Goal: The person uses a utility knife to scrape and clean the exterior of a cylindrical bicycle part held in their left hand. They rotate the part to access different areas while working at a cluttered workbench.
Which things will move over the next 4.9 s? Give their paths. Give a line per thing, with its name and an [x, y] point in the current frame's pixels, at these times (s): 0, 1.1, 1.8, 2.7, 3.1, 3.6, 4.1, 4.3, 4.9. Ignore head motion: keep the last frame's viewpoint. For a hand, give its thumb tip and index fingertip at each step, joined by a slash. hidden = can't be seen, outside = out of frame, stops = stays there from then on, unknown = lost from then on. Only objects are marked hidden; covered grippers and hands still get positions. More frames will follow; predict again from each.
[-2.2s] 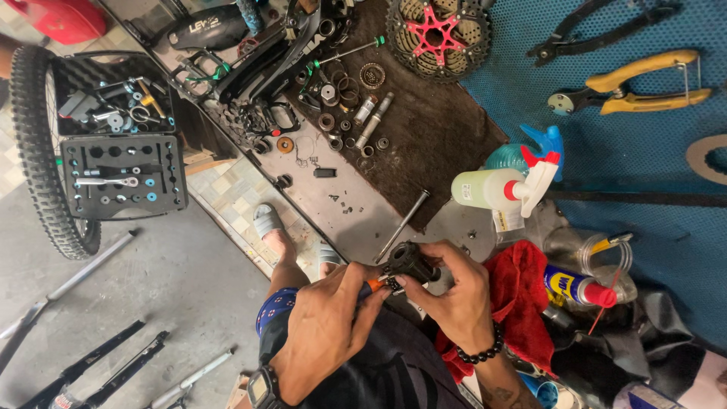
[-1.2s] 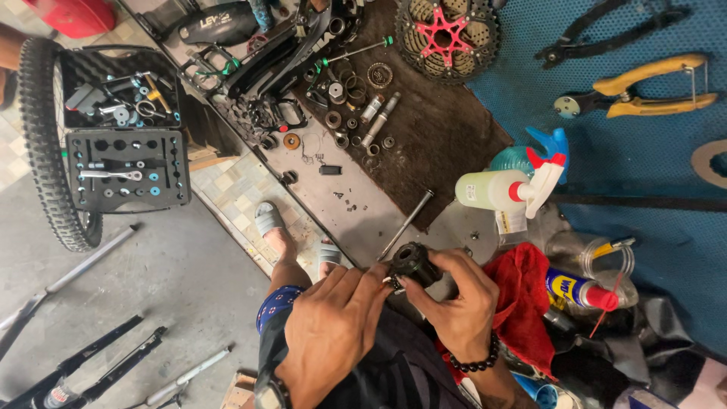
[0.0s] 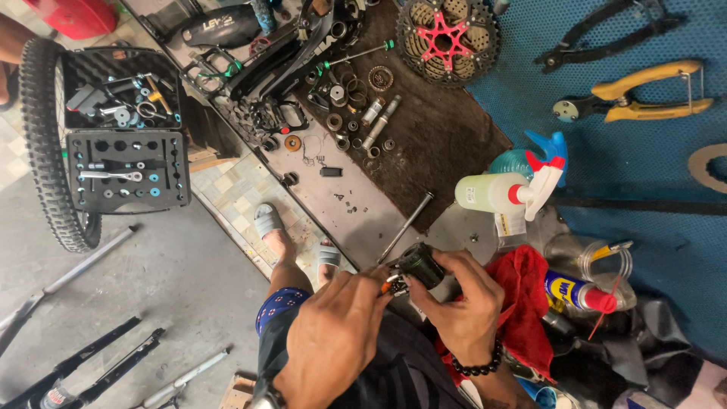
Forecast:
orange and blue utility knife: [384, 289] [297, 273] [334, 298] [354, 255] [353, 249] [349, 264] [359, 279] [360, 279] [343, 269]
black cylindrical freehub body: [420, 266] [383, 236] [384, 250] [388, 240] [392, 243] [398, 242] [396, 250] stops
left hand: [388, 298]/[381, 276] [308, 275]/[296, 259] [346, 301]/[335, 279] [362, 259]/[356, 233] [358, 250]/[356, 233] [358, 267]/[361, 260] [370, 280]/[362, 240] [370, 280]/[363, 240] [358, 263]/[361, 241]
right hand: [414, 277]/[436, 254] [381, 242]/[389, 221] [388, 262]/[394, 240] [385, 256]/[402, 239] [389, 258]/[406, 248] [400, 263]/[415, 239] [396, 272]/[413, 249] stops

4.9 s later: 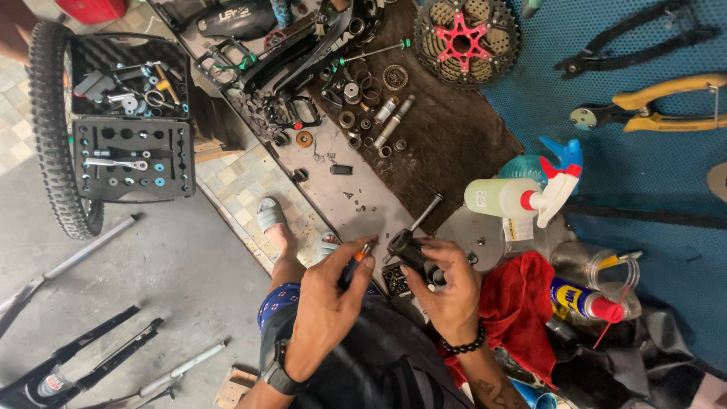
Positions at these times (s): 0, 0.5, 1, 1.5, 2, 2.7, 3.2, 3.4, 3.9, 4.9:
orange and blue utility knife: [352, 267] [363, 276] [364, 275] [363, 271] [363, 287] [364, 286] [363, 286] [363, 285] [349, 285] [358, 264]
black cylindrical freehub body: [408, 250] [413, 250] [414, 248] [418, 261] [420, 269] [422, 270] [422, 271] [422, 274] [419, 279] [432, 255]
left hand: [368, 261]/[371, 240] [383, 272]/[385, 239] [384, 273]/[386, 235] [374, 271]/[374, 230] [392, 291]/[363, 257] [395, 293]/[368, 252] [395, 293]/[371, 246] [395, 292]/[371, 258] [382, 287]/[377, 268] [380, 262]/[377, 266]
right hand: [407, 269]/[427, 249] [412, 274]/[434, 250] [414, 272]/[434, 249] [426, 279]/[435, 255] [428, 288]/[439, 259] [430, 289]/[440, 260] [431, 293]/[441, 260] [430, 296]/[443, 262] [427, 299]/[447, 276] [437, 271]/[444, 249]

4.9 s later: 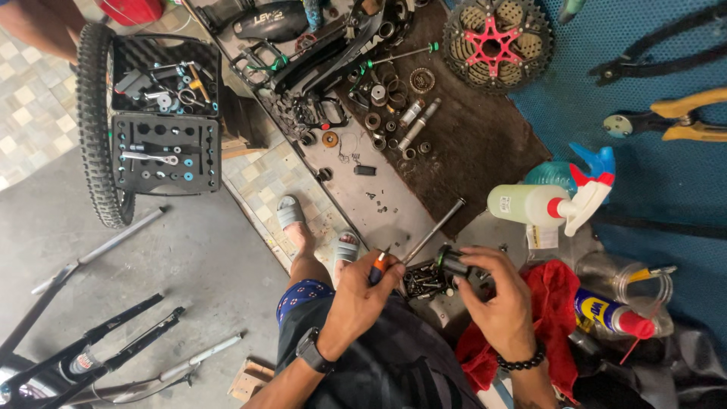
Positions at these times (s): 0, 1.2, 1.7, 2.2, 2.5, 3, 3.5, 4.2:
orange and blue utility knife: [378, 268] [388, 273] [385, 280] [385, 281] [383, 280] [410, 299] [409, 294] [395, 250]
black cylindrical freehub body: [453, 262] [440, 274] [448, 280] [449, 280] [450, 281] [454, 275] [449, 275] [429, 248]
left hand: [401, 267]/[397, 271] [413, 272]/[414, 275] [410, 270]/[410, 271] [409, 270]/[409, 271] [410, 273]/[410, 273] [423, 308]/[410, 286] [422, 300]/[408, 285] [403, 247]/[392, 244]
right hand: [457, 279]/[466, 258] [449, 291]/[456, 271] [455, 299]/[468, 273] [455, 299]/[468, 270] [456, 300]/[470, 272] [455, 296]/[474, 276] [453, 295]/[468, 278] [427, 259]/[436, 248]

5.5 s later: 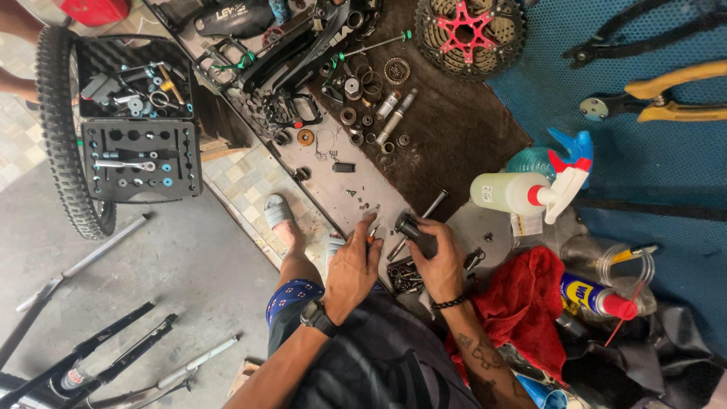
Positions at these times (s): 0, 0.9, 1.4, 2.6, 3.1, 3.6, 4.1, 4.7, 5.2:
orange and blue utility knife: [369, 242] [354, 249] [347, 250] [358, 259] [366, 290] [366, 298] [364, 317] [353, 318] [357, 308]
black cylindrical freehub body: [416, 233] [384, 199] [377, 191] [406, 224] [412, 257] [414, 268] [425, 274] [419, 282] [425, 274]
left hand: [378, 240]/[371, 213] [363, 247]/[346, 215] [357, 247]/[343, 217] [365, 264]/[370, 244] [374, 291]/[390, 269] [377, 312]/[394, 274] [381, 333]/[377, 292] [366, 334]/[376, 295] [368, 328]/[380, 295]
right hand: [409, 242]/[423, 228] [373, 199]/[373, 192] [367, 193]/[369, 187] [404, 243]/[403, 206] [414, 285]/[412, 233] [420, 299]/[421, 247] [429, 307]/[429, 249] [425, 312]/[416, 259] [431, 298]/[422, 252]

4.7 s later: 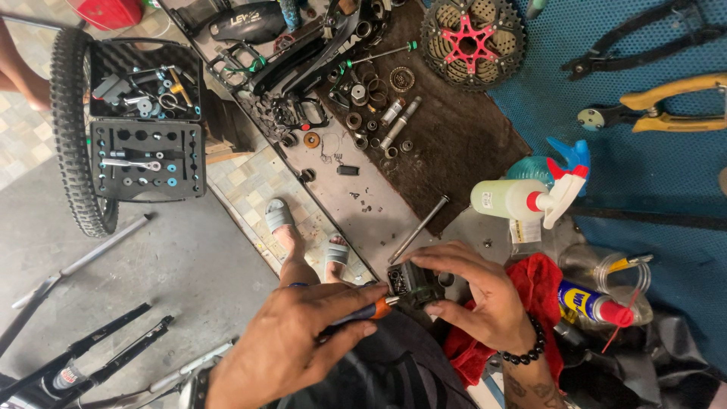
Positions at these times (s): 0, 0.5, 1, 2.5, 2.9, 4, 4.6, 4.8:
orange and blue utility knife: [358, 315] [361, 306] [362, 300] hidden [344, 212] [358, 265] [354, 297] [357, 296]
black cylindrical freehub body: [421, 283] [428, 275] [436, 268] [385, 216] [392, 213] [408, 254] [420, 255] [417, 257]
left hand: [370, 331]/[380, 293] [371, 326]/[384, 294] [373, 322]/[388, 288] [349, 214]/[366, 185] [351, 217]/[350, 194] [378, 272]/[378, 237] [373, 308]/[369, 276] [370, 307]/[370, 272]
right hand: [427, 312]/[419, 260] [433, 298]/[425, 254] [440, 292]/[437, 247] [379, 227]/[378, 186] [393, 227]/[394, 191] [418, 281]/[417, 230] stops

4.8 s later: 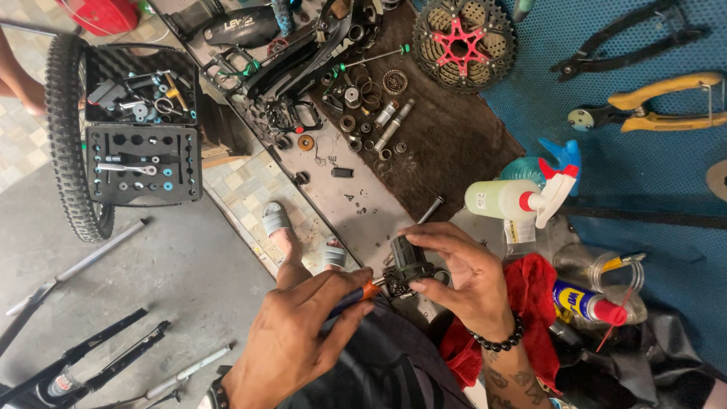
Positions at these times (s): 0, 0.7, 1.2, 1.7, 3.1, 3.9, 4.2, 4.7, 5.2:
orange and blue utility knife: [351, 300] [351, 287] [347, 288] [351, 287] [261, 316] [329, 344] [328, 354] [358, 358] [325, 322]
black cylindrical freehub body: [411, 260] [408, 258] [408, 258] [405, 260] [427, 269] [438, 273] [442, 273] [438, 268] [434, 269]
left hand: [364, 311]/[363, 276] [367, 300]/[369, 272] [363, 299]/[364, 270] [364, 300]/[365, 274] [263, 286]/[289, 233] [381, 339]/[357, 288] [386, 330]/[372, 302] [406, 333]/[396, 284] [395, 328]/[390, 294]
right hand: [411, 287]/[411, 238] [409, 284]/[409, 241] [411, 277]/[410, 241] [406, 283]/[405, 244] [436, 286]/[435, 246] [442, 294]/[448, 251] [445, 289]/[450, 249] [437, 289]/[448, 249] [438, 287]/[442, 247]

